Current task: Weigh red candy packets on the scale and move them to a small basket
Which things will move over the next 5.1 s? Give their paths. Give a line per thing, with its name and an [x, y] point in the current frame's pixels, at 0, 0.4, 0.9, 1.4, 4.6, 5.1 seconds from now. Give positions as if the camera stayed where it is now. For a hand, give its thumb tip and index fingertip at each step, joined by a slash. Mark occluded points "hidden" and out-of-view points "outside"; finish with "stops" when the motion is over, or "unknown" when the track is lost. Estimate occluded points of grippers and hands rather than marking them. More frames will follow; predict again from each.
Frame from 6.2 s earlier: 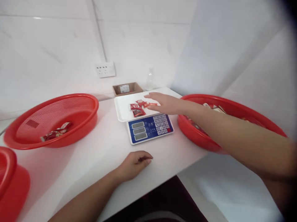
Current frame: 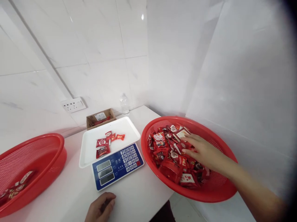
left hand: [116, 199]/[117, 199] [130, 207]/[134, 206] [125, 210]/[130, 207] [102, 211]/[109, 208] [115, 150]/[114, 134] [111, 149]/[112, 137]
right hand: [184, 147]/[181, 139] [167, 154]/[172, 150] unknown

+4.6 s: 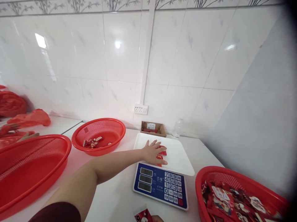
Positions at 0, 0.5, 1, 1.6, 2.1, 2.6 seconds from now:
dark red candy packet: [158, 160] [153, 153] [147, 147] stops
left hand: [167, 165]/[167, 149] [167, 163]/[168, 152] [149, 218]/[145, 220] outside/[150, 220] outside outside/[149, 221]

